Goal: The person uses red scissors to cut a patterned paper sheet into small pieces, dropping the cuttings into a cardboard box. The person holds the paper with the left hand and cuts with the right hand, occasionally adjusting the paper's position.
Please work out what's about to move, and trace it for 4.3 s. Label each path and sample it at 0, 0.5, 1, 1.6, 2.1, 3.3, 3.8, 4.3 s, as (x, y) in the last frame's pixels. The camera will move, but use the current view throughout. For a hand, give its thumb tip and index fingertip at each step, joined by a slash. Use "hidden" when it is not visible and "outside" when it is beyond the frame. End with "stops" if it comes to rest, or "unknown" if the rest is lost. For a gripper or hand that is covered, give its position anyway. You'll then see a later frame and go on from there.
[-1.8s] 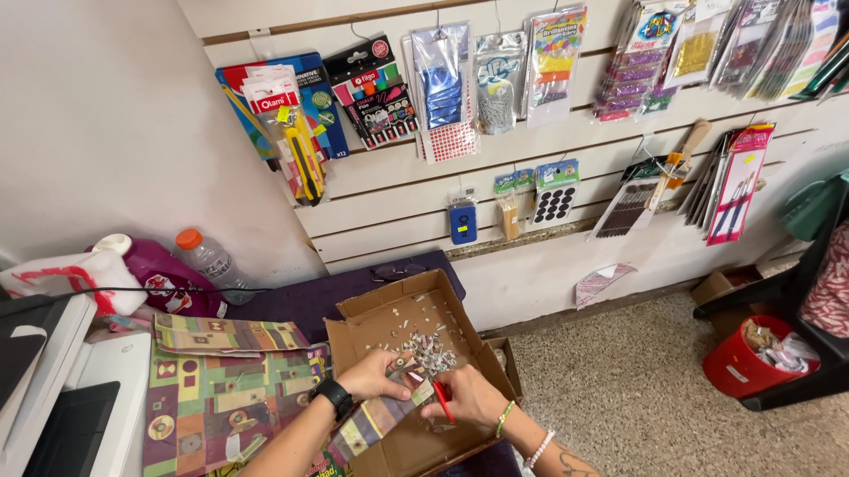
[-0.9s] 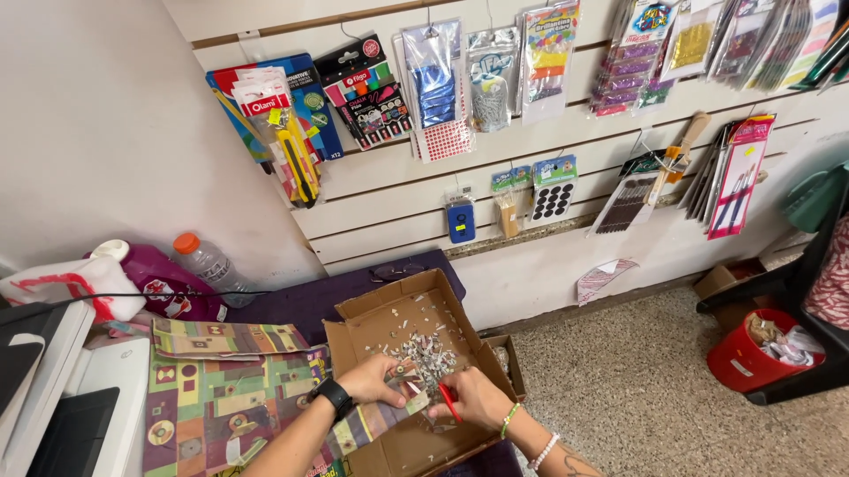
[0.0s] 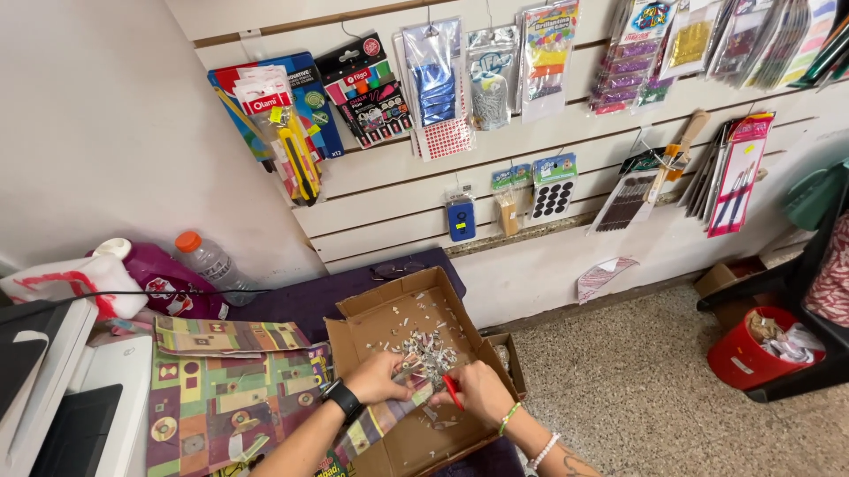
red-handled scissors: (448, 386) (450, 397) (446, 393) (444, 392) (444, 394) (442, 393) (444, 404) (445, 397)
left hand: (411, 396)/(406, 387) (415, 368)/(409, 370) (418, 369)/(407, 373) (424, 379)/(415, 375) (421, 383)/(410, 382) (425, 398)/(400, 384) (421, 374)/(416, 372) (421, 368)/(419, 369)
right hand: (429, 403)/(463, 397) (433, 426)/(455, 401) (428, 419)/(460, 402) (424, 416)/(456, 399) (425, 424)/(456, 404) (428, 415)/(450, 412) (428, 430)/(444, 410) (423, 417)/(456, 411)

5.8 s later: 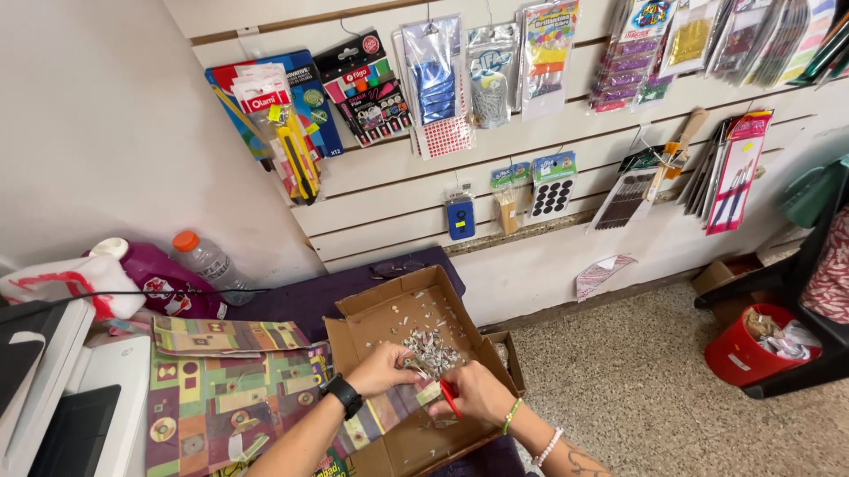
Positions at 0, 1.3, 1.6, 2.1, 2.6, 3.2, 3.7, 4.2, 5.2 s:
red-handled scissors: (446, 391) (469, 356) (455, 391) (454, 381) (449, 395) (451, 386) (449, 387) stops
folded patterned paper sheet: (387, 408) (406, 390) (395, 377) (393, 385) (392, 387) (398, 393) (397, 399) (393, 403) (385, 415)
left hand: (425, 379)/(412, 378) (422, 371)/(421, 356) (407, 360)/(402, 350) (409, 367)/(403, 362) (408, 368)/(401, 366) (416, 375)/(410, 367) (417, 380)/(405, 376) (417, 388)/(404, 381) (409, 400)/(384, 383)
right hand: (430, 416)/(457, 402) (439, 363)/(444, 362) (433, 412)/(466, 403) (435, 398)/(464, 399) (428, 414)/(459, 403) (429, 407)/(465, 401) (429, 408)/(466, 400) (427, 413)/(462, 400) (431, 416)/(460, 409)

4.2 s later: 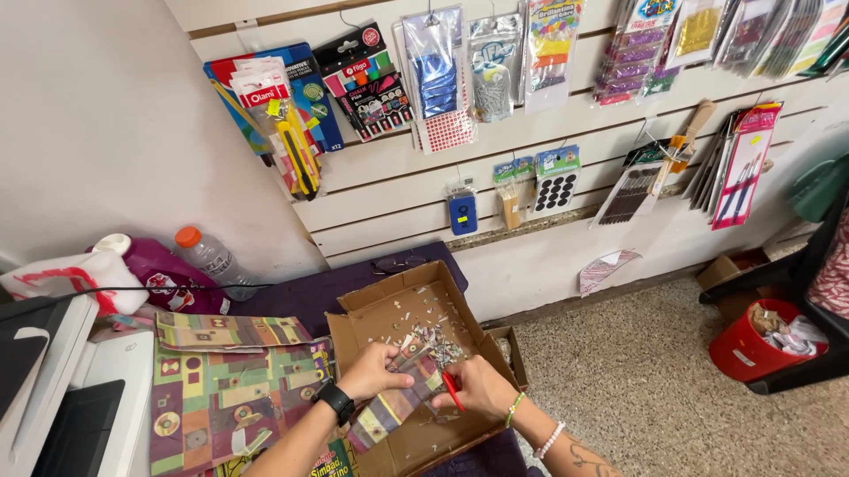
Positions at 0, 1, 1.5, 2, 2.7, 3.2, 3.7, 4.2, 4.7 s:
red-handled scissors: (447, 383) (448, 386) (446, 396) (449, 396) (447, 392) (448, 390) (449, 400) (453, 403) (451, 397)
folded patterned paper sheet: (395, 397) (387, 409) (387, 408) (389, 404) (389, 410) (391, 412) (386, 422) (385, 400) (390, 398)
left hand: (419, 382)/(406, 375) (411, 395)/(386, 377) (417, 395)/(409, 386) (414, 393)/(412, 381) (417, 399)/(405, 389) (422, 400)/(391, 381) (413, 418)/(392, 392) (409, 380)/(404, 375) (412, 376)/(395, 375)
right hand: (429, 408)/(464, 394) (433, 410)/(462, 403) (431, 427)/(453, 405) (429, 423)/(466, 404) (430, 420)/(461, 404) (436, 421)/(457, 400) (440, 435)/(464, 408) (438, 432)/(466, 414) (432, 423)/(465, 407)

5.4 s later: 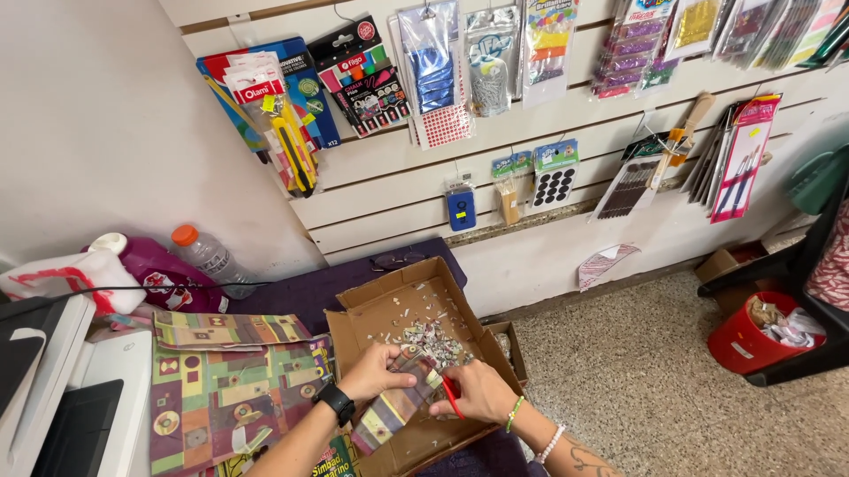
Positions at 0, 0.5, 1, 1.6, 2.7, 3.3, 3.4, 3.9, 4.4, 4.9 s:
red-handled scissors: (446, 388) (447, 387) (451, 392) (444, 392) (452, 397) (453, 389) (452, 389) (449, 396) (450, 391) (461, 371)
left hand: (421, 382)/(412, 374) (422, 385)/(412, 378) (409, 378)/(404, 372) (413, 383)/(405, 380) (420, 391)/(417, 383) (422, 365)/(395, 378) (424, 370)/(411, 383) (429, 383)/(402, 385) (427, 388)/(400, 390) (417, 360)/(418, 363)
right hand: (426, 417)/(463, 396) (427, 413)/(463, 396) (438, 422)/(460, 399) (431, 422)/(452, 405) (444, 433)/(465, 402) (438, 418)/(470, 401) (435, 421)/(470, 399) (434, 429)/(465, 398) (437, 415)/(466, 402) (438, 399)/(440, 380)

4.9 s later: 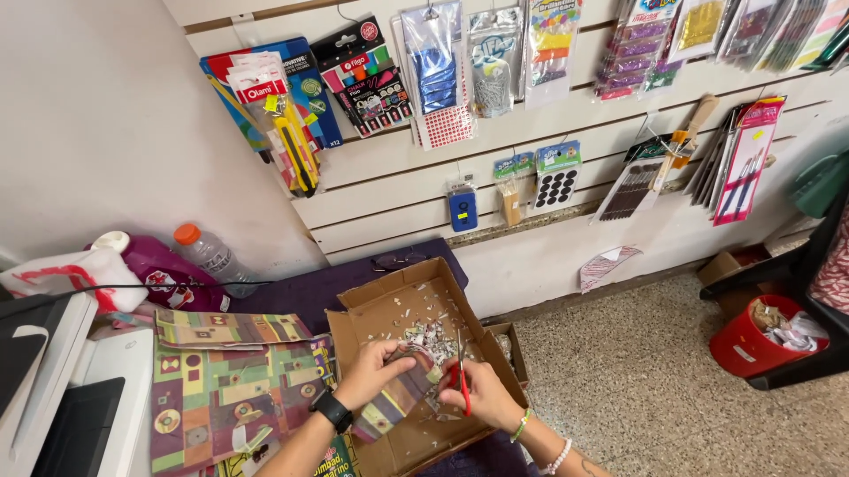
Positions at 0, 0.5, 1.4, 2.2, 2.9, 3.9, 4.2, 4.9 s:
red-handled scissors: (462, 370) (467, 357) (451, 383) (455, 379) (453, 364) (482, 331) (462, 297) (570, 263)
folded patterned paper sheet: (395, 394) (403, 387) (394, 390) (391, 394) (430, 367) (408, 349) (395, 326) (483, 269)
purple and white paper scrap: hidden hidden hidden hidden hidden (449, 382) (412, 398) (438, 414)
left hand: (417, 359)/(418, 361) (422, 379)/(421, 353) (409, 371)/(407, 360) (408, 378)/(409, 366) (429, 378)/(415, 339) (367, 360)/(372, 355) (353, 317)/(369, 313) (438, 402)/(440, 391)
right hand: (438, 398)/(440, 378) (434, 369)/(442, 356) (432, 409)/(464, 397) (433, 401)/(455, 399) (423, 374)/(431, 352) (464, 341)/(451, 325) (421, 326)/(433, 265) (530, 249)/(555, 241)

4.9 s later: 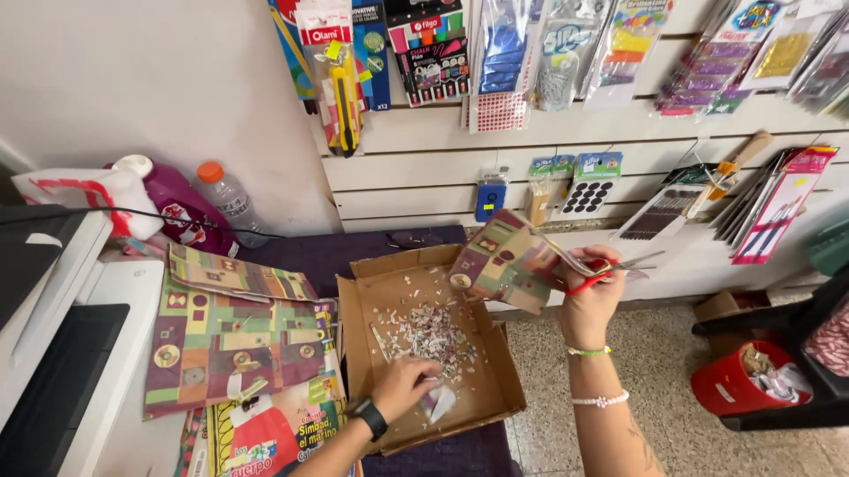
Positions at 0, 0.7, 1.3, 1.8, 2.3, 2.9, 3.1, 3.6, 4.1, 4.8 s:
red-handled scissors: (604, 272) (641, 295) (629, 300) (509, 309) (501, 316) (478, 304) (482, 326) (430, 362) (435, 356) (433, 354)
folded patterned paper sheet: (511, 262) (567, 263) (561, 266) (463, 268) (408, 299) (423, 310) (392, 274) (411, 269) (412, 269) (425, 277)
purple and white paper scrap: (435, 396) (391, 414) stops
left hand: (436, 385)/(440, 375) (382, 354)/(379, 347) (430, 333)/(435, 309) (462, 317)/(418, 264) (409, 307)/(403, 296) (403, 336)/(420, 320) (381, 310)/(385, 279) (403, 310)/(407, 271) (395, 303)/(408, 272) (400, 307)/(418, 280)
right hand: (564, 251)/(592, 247) (609, 263)/(630, 266) (599, 276)/(618, 262) (478, 296)/(482, 265) (472, 312)/(480, 296) (446, 311)/(458, 292) (460, 336)/(453, 326) (418, 388)/(422, 380) (422, 382)/(444, 380) (416, 378)/(432, 379)

